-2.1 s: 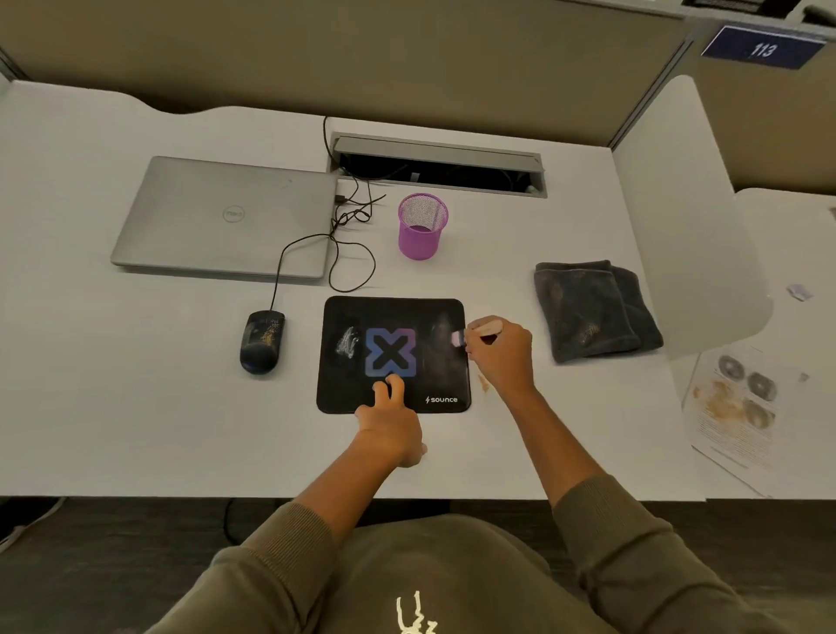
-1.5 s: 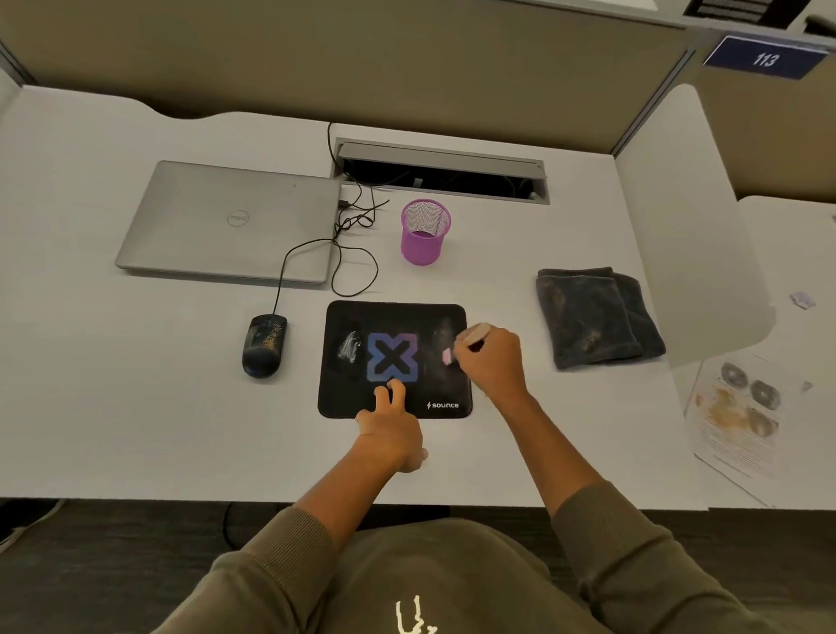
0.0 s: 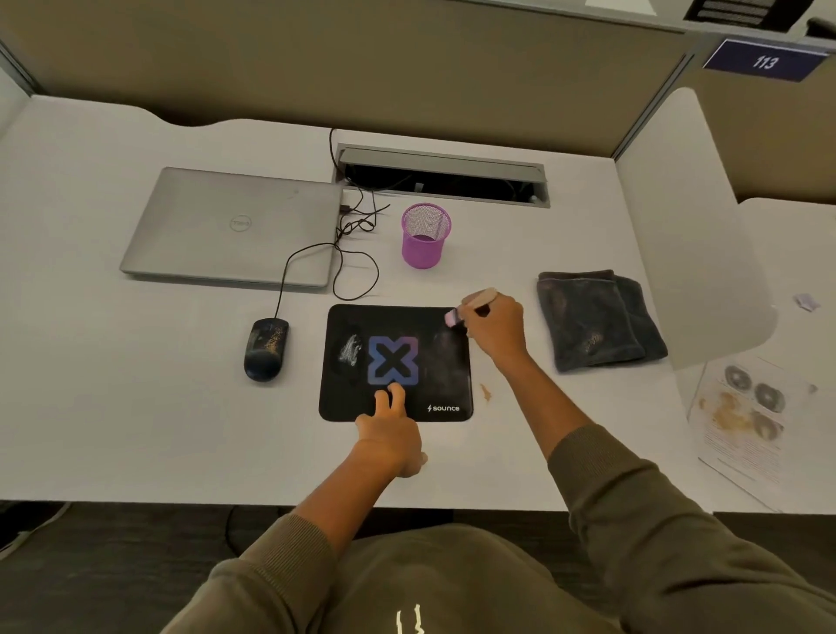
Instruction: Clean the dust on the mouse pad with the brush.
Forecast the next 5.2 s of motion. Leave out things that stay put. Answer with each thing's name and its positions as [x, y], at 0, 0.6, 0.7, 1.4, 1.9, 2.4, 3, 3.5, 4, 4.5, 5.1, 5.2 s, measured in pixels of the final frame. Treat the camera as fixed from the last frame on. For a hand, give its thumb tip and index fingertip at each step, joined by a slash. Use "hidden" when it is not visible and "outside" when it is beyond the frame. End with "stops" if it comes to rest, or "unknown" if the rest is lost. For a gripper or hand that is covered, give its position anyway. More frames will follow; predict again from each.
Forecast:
small wooden brush with pink bristles: [472, 305] [488, 330] [491, 345] [486, 336] [484, 344] [483, 363] [501, 392] [499, 391] [461, 373] [469, 333] [457, 341] [460, 342]
right hand: [467, 306]/[467, 309] [481, 334]/[481, 332] [484, 353]/[487, 355] [478, 338]/[482, 344] [476, 344]/[482, 357] [475, 366]/[481, 379] [487, 398]/[492, 401] [485, 388]/[485, 397] [453, 372]/[452, 367] [461, 335]/[459, 327] [450, 340]/[447, 335] [456, 340]/[453, 335]

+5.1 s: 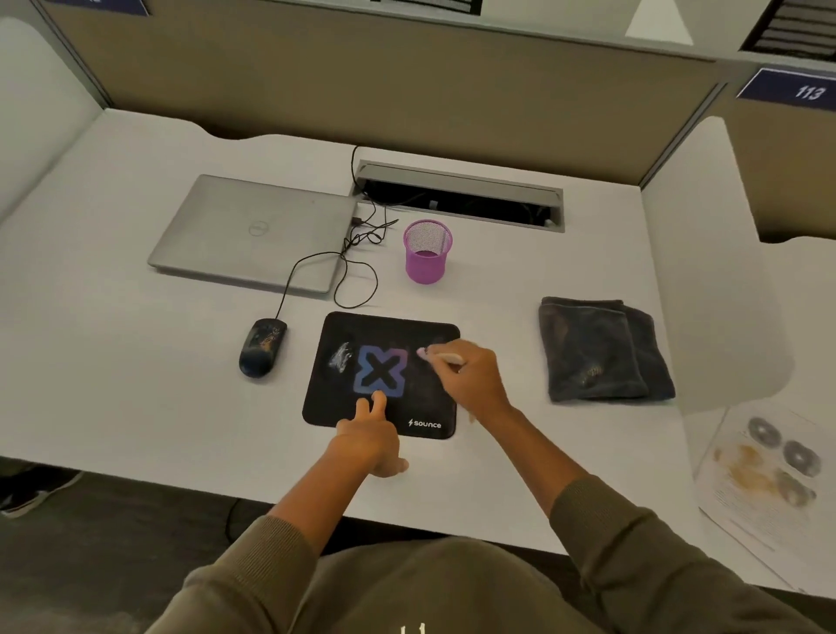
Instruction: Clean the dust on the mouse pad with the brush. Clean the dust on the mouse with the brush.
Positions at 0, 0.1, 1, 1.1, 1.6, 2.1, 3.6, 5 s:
small wooden brush with pink bristles: [441, 357] [446, 358] [460, 367] [452, 372] [399, 343] [295, 308] [278, 349] [250, 386]
left hand: [406, 461]/[381, 440] [403, 463]/[381, 441] [379, 473]/[380, 425] [378, 473]/[381, 420] [376, 417]/[370, 406] [238, 366]/[224, 361] [223, 362]/[216, 362] [235, 368]/[229, 367]
right hand: [433, 355]/[432, 351] [442, 356]/[440, 351] [452, 366]/[453, 368] [443, 372]/[447, 371] [391, 342]/[395, 333] [287, 310]/[289, 303] [276, 350]/[271, 337] [258, 394]/[240, 372]

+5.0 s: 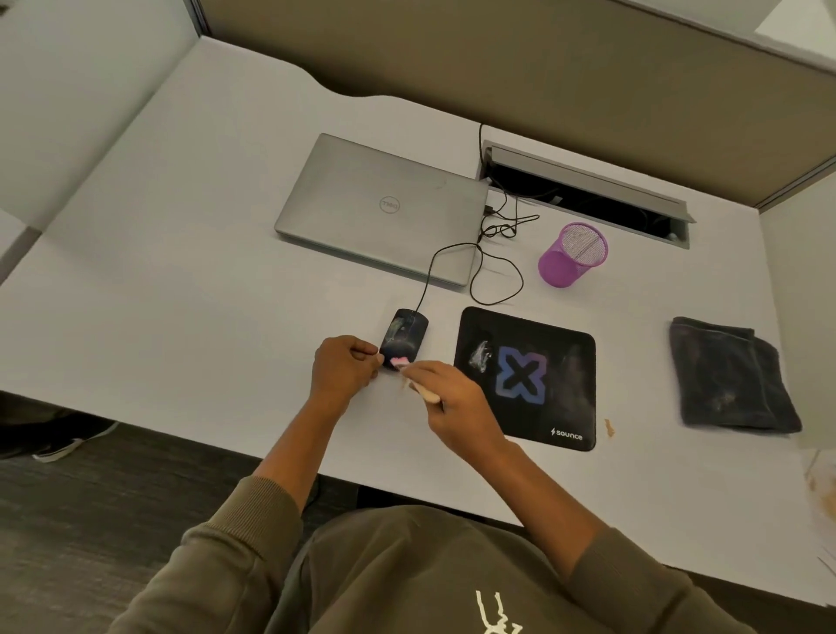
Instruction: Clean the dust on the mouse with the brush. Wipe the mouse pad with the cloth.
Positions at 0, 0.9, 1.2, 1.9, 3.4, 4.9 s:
small wooden brush with pink bristles: [417, 383] [433, 363] [462, 317] [441, 324] [428, 363] [602, 329]
left hand: [382, 358]/[374, 356] [377, 357]/[369, 353] [392, 359]/[375, 349] [396, 359]/[377, 352] [388, 357]/[372, 355] [581, 383]/[575, 354]
right hand: [423, 392]/[407, 367] [432, 363]/[426, 349] [455, 317]/[455, 308] [437, 328]/[427, 324] [426, 364]/[418, 353] [618, 331]/[615, 327]

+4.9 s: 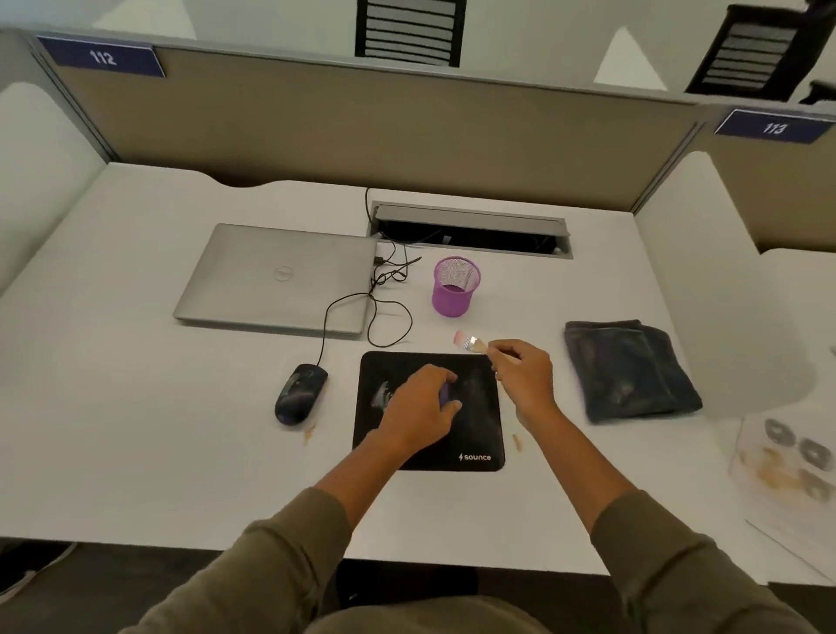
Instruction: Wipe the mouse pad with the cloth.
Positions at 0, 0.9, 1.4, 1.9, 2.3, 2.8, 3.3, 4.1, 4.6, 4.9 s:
small wooden brush with pink bristles: [485, 348] [505, 338] [511, 342] stops
dark grey cloth: [628, 370] [628, 370] [625, 371] [615, 368] [598, 329] [456, 372] [411, 391] [419, 398] [409, 396] [424, 423]
left hand: [463, 403]/[457, 377] [523, 383]/[511, 339] [573, 407]/[566, 373] [591, 423]/[583, 386] [577, 412]/[560, 370] [438, 459]/[413, 420] [403, 482]/[367, 435] [404, 494]/[362, 442] stops
right hand: [493, 347]/[491, 343] [525, 337]/[523, 331] [629, 353]/[665, 341] [624, 359]/[634, 362] [605, 310]/[602, 308] [445, 370]/[453, 367] [389, 389]/[383, 369] [393, 399]/[384, 389] [391, 387]/[384, 378] [403, 414]/[398, 413]

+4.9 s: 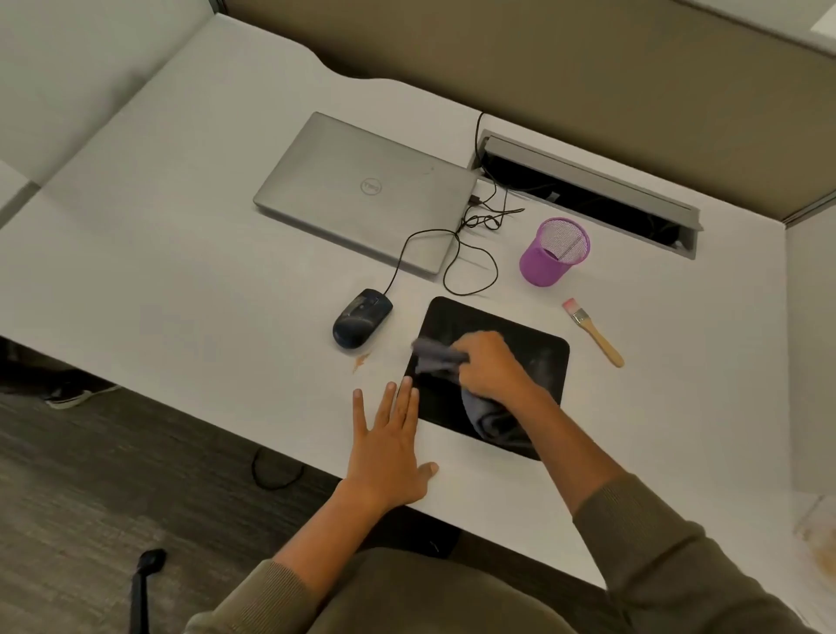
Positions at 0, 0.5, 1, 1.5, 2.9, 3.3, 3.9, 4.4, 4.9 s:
dark grey cloth: [478, 388] [474, 390] [476, 399] [474, 400] [500, 371] [485, 375] [502, 403] [489, 405] [486, 365]
right hand: [461, 372]/[454, 369] [457, 374]/[457, 373] [458, 380]/[456, 378] [456, 378]/[456, 376] [527, 354]/[506, 327] [497, 353]/[505, 324] [504, 382]/[493, 374] [458, 373]/[453, 359] [463, 338]/[454, 332]

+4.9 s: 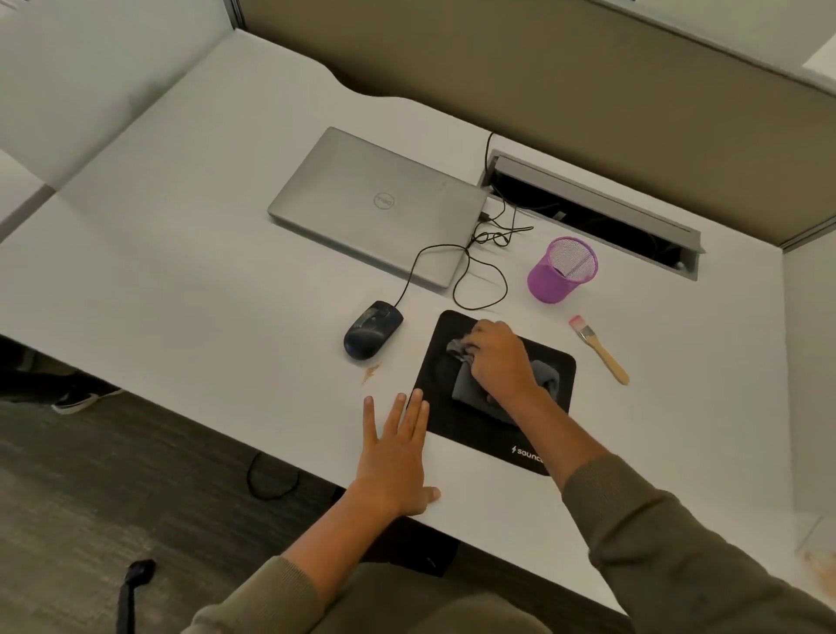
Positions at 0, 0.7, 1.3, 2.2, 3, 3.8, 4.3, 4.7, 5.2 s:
dark grey cloth: [496, 379] [498, 393] [501, 382] [480, 378] [552, 385] [596, 391] [588, 408] [587, 412] [557, 437]
left hand: [442, 483]/[423, 399] [438, 485]/[422, 398] [436, 487]/[421, 399] [434, 489]/[422, 399] [436, 485]/[424, 400] [456, 459]/[434, 398] [506, 414]/[516, 357] [506, 413]/[516, 355] [477, 400]/[518, 353]
right hand: [472, 351]/[463, 346] [467, 370]/[454, 364] [478, 355]/[467, 342] [441, 360]/[428, 356] [530, 343]/[530, 342] [567, 360]/[556, 358] [560, 387]/[546, 383] [557, 400]/[541, 399] [521, 416]/[532, 390]

